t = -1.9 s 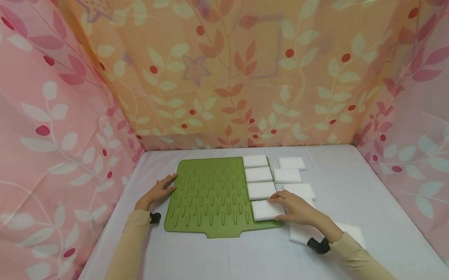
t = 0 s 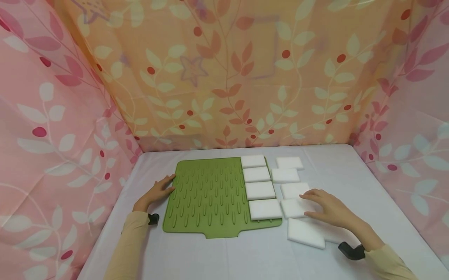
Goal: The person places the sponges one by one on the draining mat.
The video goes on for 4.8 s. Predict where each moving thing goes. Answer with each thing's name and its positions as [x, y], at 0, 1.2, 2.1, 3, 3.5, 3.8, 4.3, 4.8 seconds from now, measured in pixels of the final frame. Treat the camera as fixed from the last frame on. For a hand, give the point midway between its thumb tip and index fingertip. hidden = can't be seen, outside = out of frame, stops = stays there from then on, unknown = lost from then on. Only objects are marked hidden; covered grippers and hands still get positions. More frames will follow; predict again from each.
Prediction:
white rectangular sponge: [337, 234] [337, 234] [343, 234] [345, 224] [336, 209] [329, 203] [314, 196] [300, 189]
right hand: [303, 207] [329, 221] [345, 232] [351, 224] [341, 210] [334, 205] [320, 198] [306, 191]

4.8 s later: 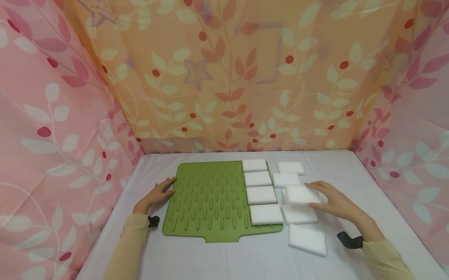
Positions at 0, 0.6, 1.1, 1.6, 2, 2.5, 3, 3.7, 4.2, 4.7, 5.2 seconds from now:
white rectangular sponge: [303, 195] [287, 188] [276, 183] [269, 178] [265, 175] [259, 170] [251, 168] [238, 166] [230, 166] stops
right hand: [308, 196] [291, 189] [280, 183] [272, 180] [267, 177] [261, 171] [253, 169] [240, 166] [232, 166] [229, 166] [228, 165]

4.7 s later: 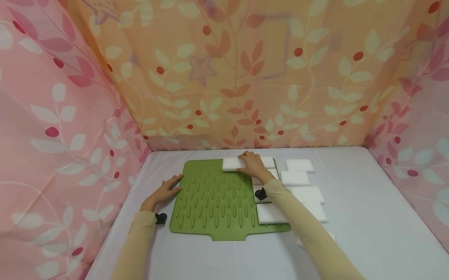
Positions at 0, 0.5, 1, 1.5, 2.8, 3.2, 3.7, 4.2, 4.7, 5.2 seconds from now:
white rectangular sponge: [300, 166] [300, 166] [300, 166] [300, 166] [300, 166] [300, 166] [300, 166] [299, 167] [298, 164] [291, 162]
right hand: [236, 164] [235, 163] [240, 161] [251, 158] [291, 161] [300, 164] [307, 165] [308, 165] [306, 161] [298, 160]

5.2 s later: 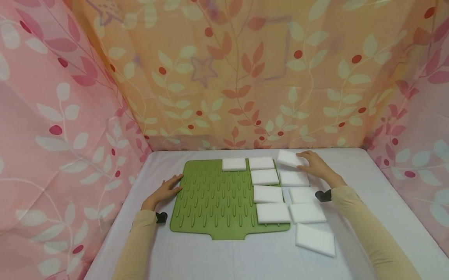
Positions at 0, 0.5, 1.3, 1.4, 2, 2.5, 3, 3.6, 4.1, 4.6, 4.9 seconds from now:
white rectangular sponge: [290, 159] [281, 159] [264, 164] [262, 165] [247, 169] [238, 173] [235, 178] stops
right hand: [298, 161] [289, 161] [270, 165] unknown

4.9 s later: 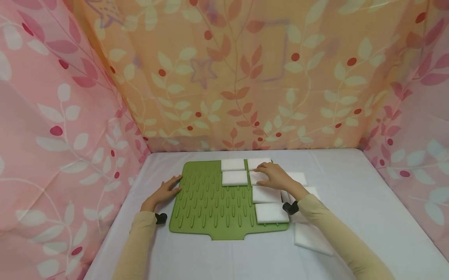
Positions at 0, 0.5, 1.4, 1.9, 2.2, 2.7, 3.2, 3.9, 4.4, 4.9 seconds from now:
right hand: [254, 178] [266, 182] [284, 191] [297, 197] [301, 200] [308, 210] [317, 222] [320, 234] [318, 242] [319, 242]

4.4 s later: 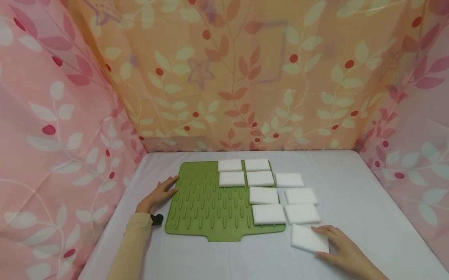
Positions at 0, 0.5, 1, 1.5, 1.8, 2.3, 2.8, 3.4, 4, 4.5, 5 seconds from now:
white rectangular sponge: [310, 240] [310, 240] [304, 231] [290, 221] [282, 218] [271, 215] [260, 211] [248, 203] [239, 198] [234, 196] [232, 195]
right hand: [314, 244] [315, 244] [310, 234] [294, 224] [287, 220] [276, 215] [264, 211] [251, 204] [241, 199] [235, 196] [233, 195]

